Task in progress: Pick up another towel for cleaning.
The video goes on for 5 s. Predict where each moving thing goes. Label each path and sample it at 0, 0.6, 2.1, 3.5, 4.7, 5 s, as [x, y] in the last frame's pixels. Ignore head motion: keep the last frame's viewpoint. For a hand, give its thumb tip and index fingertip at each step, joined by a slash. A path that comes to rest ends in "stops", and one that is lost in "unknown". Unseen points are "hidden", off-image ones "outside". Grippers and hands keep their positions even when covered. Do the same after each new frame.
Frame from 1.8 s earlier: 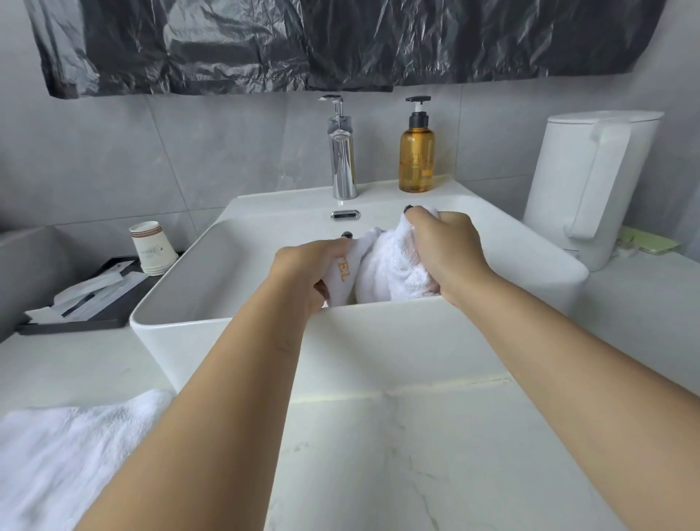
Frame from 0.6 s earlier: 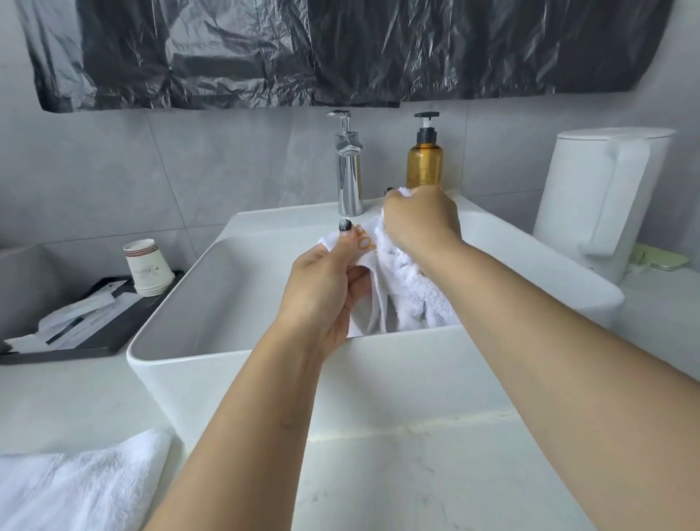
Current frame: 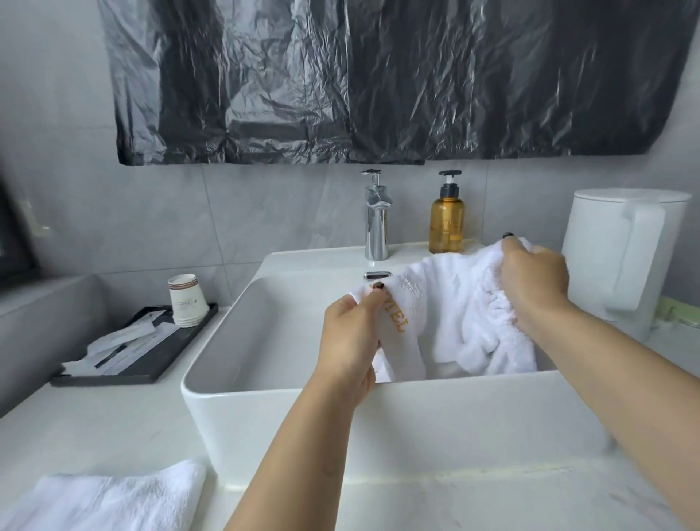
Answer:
white towel with orange lettering: [454, 312] [438, 337] [479, 332] [394, 288] [397, 340] [406, 328]
chrome faucet lever: [372, 173] [372, 173] [372, 173] [375, 155] [371, 160] [371, 160]
left hand: [384, 295]/[394, 300] [396, 360]/[409, 357] [383, 314]/[387, 321] [378, 153]/[379, 146] [372, 327]/[359, 301] [379, 338]/[371, 318]
right hand: [509, 238]/[512, 262] [424, 344]/[450, 296] [473, 293]/[477, 277] [406, 245]/[419, 245] [422, 294]/[442, 278] [434, 264]/[444, 270]

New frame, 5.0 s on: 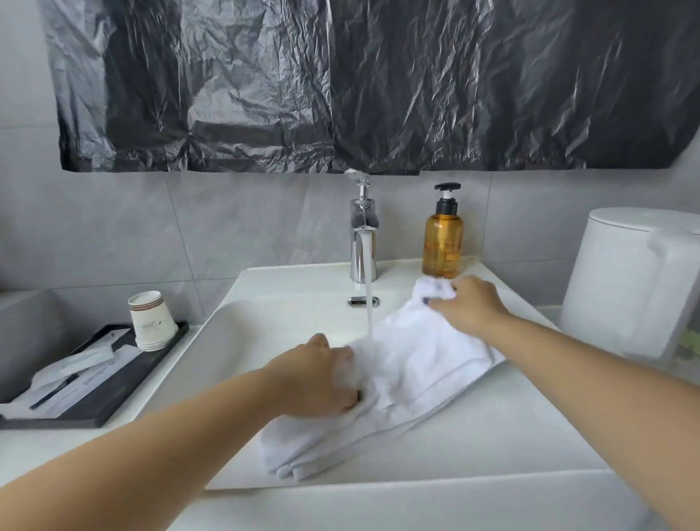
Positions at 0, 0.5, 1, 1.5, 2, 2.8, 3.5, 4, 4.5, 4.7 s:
white towel with orange lettering: [394, 374] [377, 400] [381, 398] [376, 405] [372, 408] [381, 399] [390, 395] [385, 376] [403, 395] [409, 382]
left hand: [360, 392]/[353, 361] [378, 419]/[338, 350] [370, 431]/[333, 365] [369, 431]/[332, 365] [356, 427]/[330, 364] [360, 424]/[329, 368] [349, 421]/[337, 359] [370, 321]/[382, 315] [417, 391]/[389, 378] [393, 413]/[389, 388]
right hand: [427, 297]/[439, 303] [356, 345]/[380, 335] [379, 335]/[388, 326] [362, 352]/[373, 349] [369, 364]/[374, 362] [365, 344]/[358, 335] [366, 338]/[381, 351] [426, 320]/[440, 324] [411, 346]/[411, 329] [433, 376]/[416, 344]

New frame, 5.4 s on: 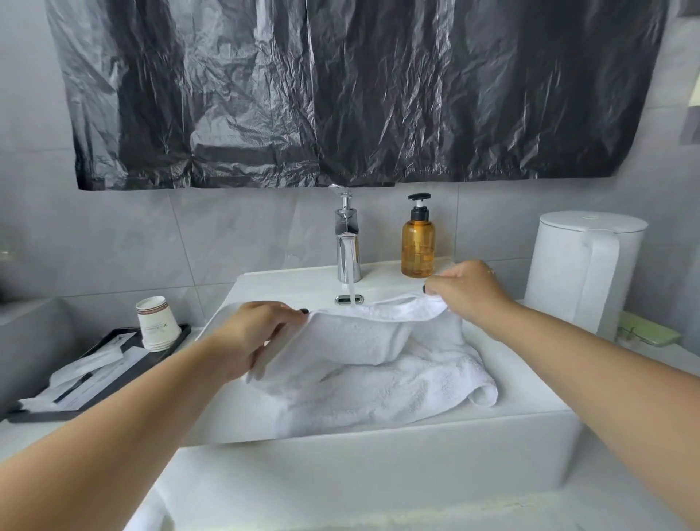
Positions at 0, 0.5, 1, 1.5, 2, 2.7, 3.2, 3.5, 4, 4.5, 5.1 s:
white towel with orange lettering: [374, 363] [370, 360] [372, 378] [371, 347] [361, 357] [373, 377] [358, 375] [362, 380] [353, 374] [357, 372] [364, 367]
left hand: [304, 324]/[295, 329] [313, 282]/[304, 295] [344, 435]/[348, 390] [323, 310]/[308, 319] [321, 295]/[294, 298] [363, 418]/[325, 350] [355, 434]/[326, 355] [355, 434]/[326, 357] [326, 226]/[316, 201] [366, 209]/[339, 204] [327, 392]/[316, 392]
right hand: [430, 288]/[453, 292] [383, 317]/[405, 295] [405, 416]/[401, 390] [416, 314]/[421, 316] [383, 301]/[401, 295] [356, 316]/[374, 329] [374, 335]/[374, 327] [350, 353]/[357, 343] [370, 376]/[367, 359] [367, 382]/[362, 358] [404, 319]/[410, 330]

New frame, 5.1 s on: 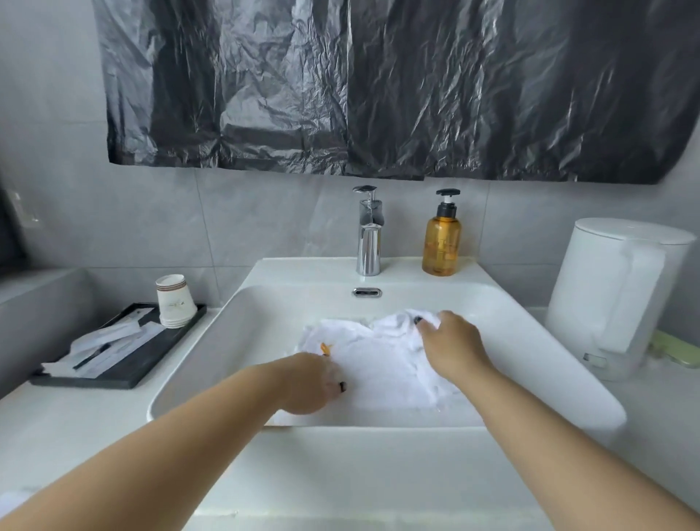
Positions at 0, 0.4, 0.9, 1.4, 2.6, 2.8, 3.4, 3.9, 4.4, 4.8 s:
white towel with orange lettering: [381, 363] [382, 378] [377, 382] [353, 372] [363, 382] [355, 365] [364, 387] [367, 379] [364, 378] [381, 371]
left hand: [341, 385]/[329, 383] [371, 418]/[336, 353] [370, 427]/[334, 358] [370, 427]/[333, 358] [370, 420]/[330, 357] [337, 419]/[338, 360] [348, 424]/[333, 354] [368, 428]/[334, 358] [367, 391]/[332, 357] [340, 371]/[314, 339]
right hand: [425, 318]/[431, 330] [387, 317]/[399, 332] [401, 350]/[396, 338] [349, 373]/[369, 386] [373, 338]/[376, 337] [348, 369]/[359, 360] [346, 349]/[363, 341] [383, 338]/[383, 333] [379, 369]/[388, 360] [436, 305]/[446, 335]

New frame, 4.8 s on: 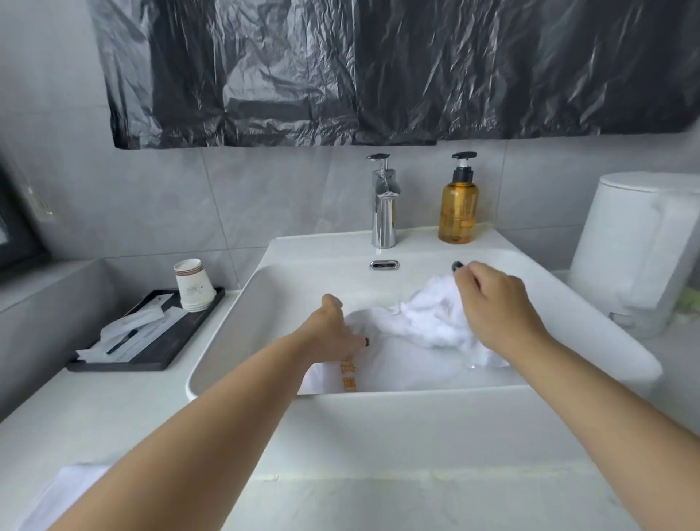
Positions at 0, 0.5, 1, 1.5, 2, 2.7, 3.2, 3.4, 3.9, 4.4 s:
white towel with orange lettering: [407, 337] [401, 342] [409, 329] [412, 337] [468, 320] [434, 330] [456, 296] [467, 320] [449, 349] [480, 329]
left hand: [364, 340]/[336, 311] [358, 291]/[353, 295] [408, 246]/[392, 249] [363, 271]/[355, 291] [450, 356]/[416, 322] [259, 338]/[261, 329] [496, 357]/[441, 301] [452, 324]/[441, 323] [429, 307]/[407, 268] [428, 331]/[446, 340]
right hand: [461, 268]/[473, 297] [456, 309]/[472, 322] [436, 284]/[423, 310] [471, 276]/[480, 309] [475, 201]/[473, 212] [521, 190]/[548, 181] [430, 186]/[489, 173] [506, 240]/[544, 231] [457, 299]/[470, 311] [563, 184]/[551, 198]

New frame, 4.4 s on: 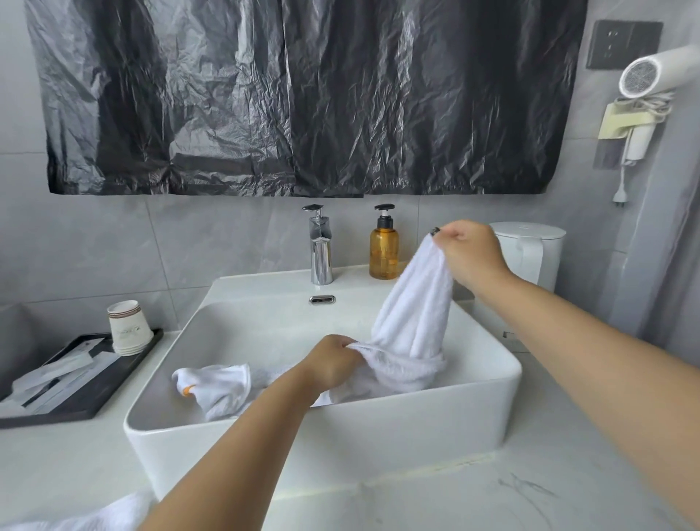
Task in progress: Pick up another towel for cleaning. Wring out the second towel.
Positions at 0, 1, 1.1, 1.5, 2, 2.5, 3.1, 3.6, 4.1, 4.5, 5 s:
white towel with orange lettering: [394, 350] [361, 349] [368, 344] [371, 340] [349, 344] [352, 357] [368, 359] [371, 354] [334, 361] [330, 381] [324, 380]
left hand: [355, 356]/[369, 363] [370, 340]/[380, 340] [380, 348]/[384, 351] [395, 357]/[387, 350] [383, 358]/[384, 340] [385, 372]/[393, 360] [372, 383]/[366, 370] [345, 360]/[352, 341] [360, 354]/[362, 351] [370, 390]/[363, 382] [368, 374]/[366, 368]
right hand: [442, 235]/[437, 246] [403, 315]/[401, 313] [405, 308]/[402, 300] [397, 294]/[385, 295] [363, 310]/[349, 299] [375, 351]/[329, 309] [395, 348]/[376, 335] [390, 376]/[390, 370] [379, 346]/[347, 301] [380, 350]/[358, 338] [390, 364]/[386, 362]

